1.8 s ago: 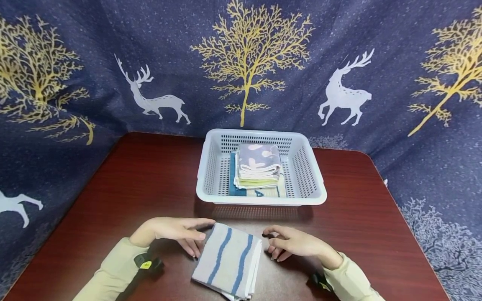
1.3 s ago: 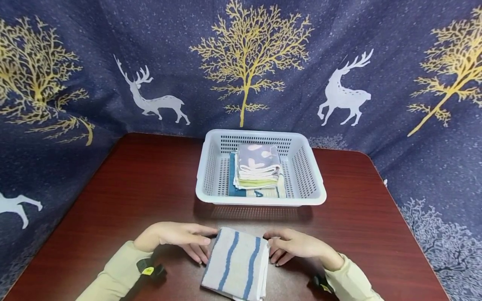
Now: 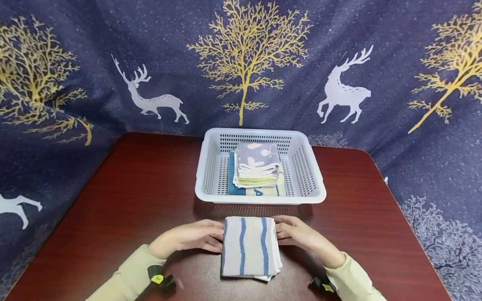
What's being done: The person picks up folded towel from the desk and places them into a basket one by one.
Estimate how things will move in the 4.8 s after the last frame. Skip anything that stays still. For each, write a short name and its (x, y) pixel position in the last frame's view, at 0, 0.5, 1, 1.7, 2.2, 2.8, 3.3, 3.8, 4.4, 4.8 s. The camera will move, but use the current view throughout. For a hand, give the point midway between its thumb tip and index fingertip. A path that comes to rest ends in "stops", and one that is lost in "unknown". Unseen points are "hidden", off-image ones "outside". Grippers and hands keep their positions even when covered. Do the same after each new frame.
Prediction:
left hand: (226, 234) (233, 236) (237, 242) (236, 237) (235, 239) (235, 243) (236, 246) (238, 245) stops
right hand: (272, 225) (270, 229) (265, 238) (261, 232) (261, 232) (262, 230) (263, 230) (262, 231) (263, 229) (265, 226)

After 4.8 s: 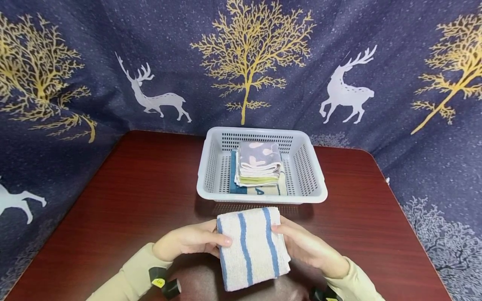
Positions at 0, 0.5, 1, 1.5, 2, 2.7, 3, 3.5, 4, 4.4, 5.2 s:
white towel with blue stripes: (252, 248) (253, 246) (254, 242) (256, 237) (258, 232) (259, 228) (260, 226) (260, 220) (259, 215) (257, 210) (256, 202)
left hand: (238, 239) (238, 235) (238, 234) (240, 236) (243, 237) (244, 236) (245, 235) (244, 226) (244, 218) (241, 208) (236, 195)
right hand: (265, 225) (266, 221) (269, 217) (271, 213) (272, 214) (274, 215) (276, 212) (277, 207) (276, 208) (276, 204) (276, 200)

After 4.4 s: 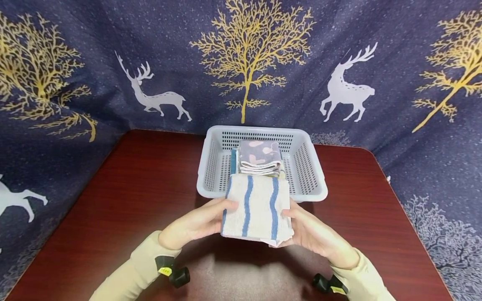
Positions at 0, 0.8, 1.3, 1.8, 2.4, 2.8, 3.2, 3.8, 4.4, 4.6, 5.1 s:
white towel with blue stripes: (257, 208) (255, 201) (256, 196) (256, 193) (255, 188) (255, 186) (255, 181) (256, 175) (257, 168) (257, 167) (258, 164)
left hand: (241, 206) (236, 193) (234, 188) (232, 182) (231, 179) (231, 177) (230, 174) (231, 172) (233, 165) (236, 166) (239, 168)
right hand: (276, 203) (276, 199) (277, 197) (277, 193) (276, 188) (276, 185) (275, 181) (277, 175) (278, 170) (279, 169) (278, 165)

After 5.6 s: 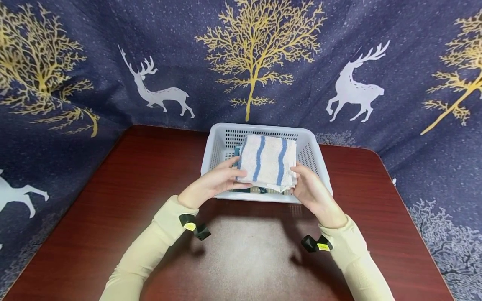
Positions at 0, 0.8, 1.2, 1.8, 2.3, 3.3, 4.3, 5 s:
white towel with blue stripes: (267, 161) (269, 156) (270, 153) (269, 150) (269, 148) (268, 144) stops
left hand: (243, 165) (242, 161) (242, 159) (246, 154) unknown
right hand: (288, 164) (289, 161) (291, 157) (294, 152) (293, 148) (294, 149) (289, 152) (290, 148)

